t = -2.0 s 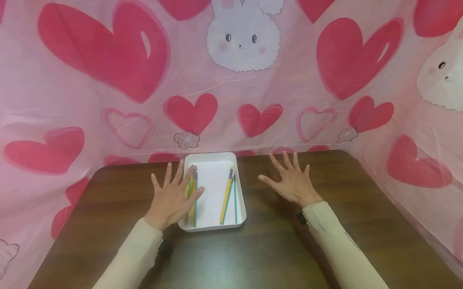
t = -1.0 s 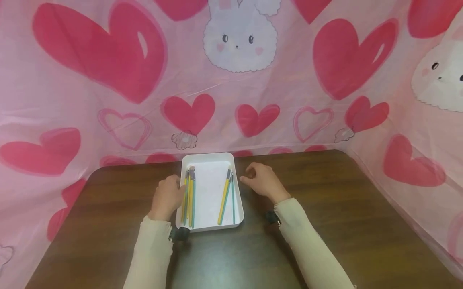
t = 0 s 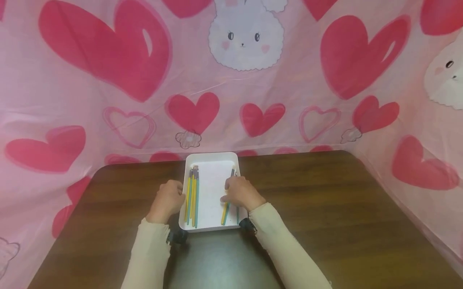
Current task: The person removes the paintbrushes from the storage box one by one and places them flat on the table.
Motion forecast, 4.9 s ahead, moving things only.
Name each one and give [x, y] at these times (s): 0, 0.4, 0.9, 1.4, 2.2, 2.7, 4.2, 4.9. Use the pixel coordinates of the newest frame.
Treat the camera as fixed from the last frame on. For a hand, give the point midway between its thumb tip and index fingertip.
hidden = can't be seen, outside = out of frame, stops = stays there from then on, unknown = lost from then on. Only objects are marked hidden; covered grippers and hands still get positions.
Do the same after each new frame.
thin green paintbrush: [237, 201] [237, 201] [237, 201] [233, 200] [227, 198] [227, 197] [228, 190] [245, 184]
yellow paintbrush: [228, 197] [228, 197] [225, 197] [225, 197] [220, 198] [211, 198] stops
thin green paintbrush: [229, 200] [229, 200] [228, 200] [228, 200] [224, 201] [225, 198] [216, 200] [216, 200]
right hand: [223, 197] [224, 204] [224, 202] [229, 206] [221, 204] [224, 203] [228, 196] [244, 188]

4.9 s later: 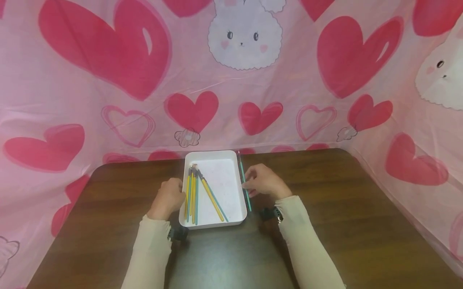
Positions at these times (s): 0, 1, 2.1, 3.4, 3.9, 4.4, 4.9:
thin green paintbrush: [245, 181] [254, 188] stops
yellow paintbrush: [211, 195] [211, 195] [211, 195] [211, 195] [212, 194] [213, 193] [219, 188]
right hand: [243, 185] [255, 192] [255, 191] [223, 199] [217, 211] [219, 210] [223, 207]

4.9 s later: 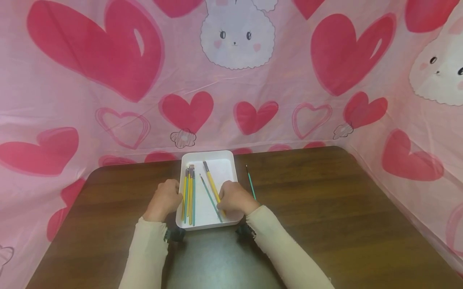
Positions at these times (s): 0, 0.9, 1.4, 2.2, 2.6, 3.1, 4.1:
yellow paintbrush: [214, 189] [228, 180] [240, 175] [257, 176] [261, 179] [263, 183] [265, 185]
right hand: [220, 207] [232, 196] [243, 191] [261, 193] [265, 196] stops

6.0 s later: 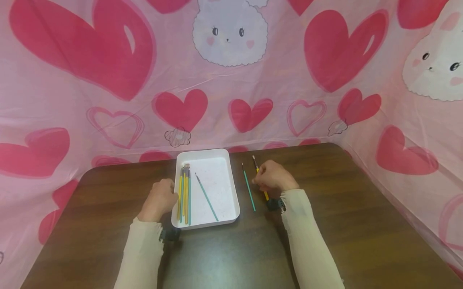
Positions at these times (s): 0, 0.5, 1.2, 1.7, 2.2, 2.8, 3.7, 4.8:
thin green paintbrush: [206, 197] [206, 197] [206, 197] [207, 196] [212, 189] [218, 185] [234, 178] [259, 175]
right hand: [256, 183] [234, 181] [210, 202] [213, 206] [214, 202] [221, 196] [237, 189] [262, 183]

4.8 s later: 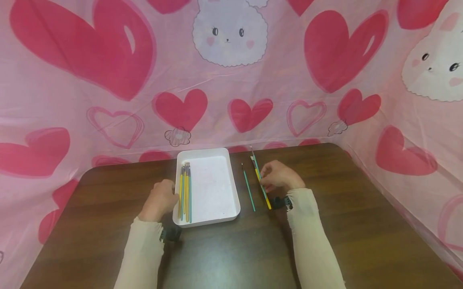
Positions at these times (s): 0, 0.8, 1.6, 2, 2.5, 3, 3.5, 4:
thin green paintbrush: [259, 175] [270, 179] [272, 183] stops
right hand: [262, 183] [273, 188] [276, 194] [276, 194] [276, 193] [273, 183] [258, 177] [236, 177]

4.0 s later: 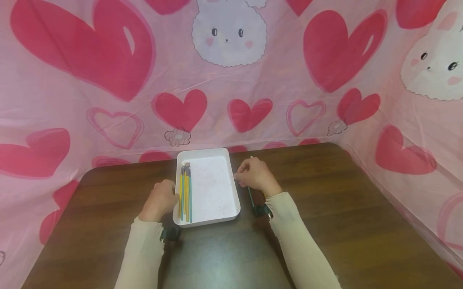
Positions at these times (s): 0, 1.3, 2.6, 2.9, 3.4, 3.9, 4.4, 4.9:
light teal paintbrush: [191, 195] [190, 195] [194, 193] [196, 193] [196, 191] [206, 186] [216, 182] [228, 175]
right hand: [236, 177] [182, 202] [194, 203] [195, 203] [197, 202] [205, 196] [216, 189] [227, 182]

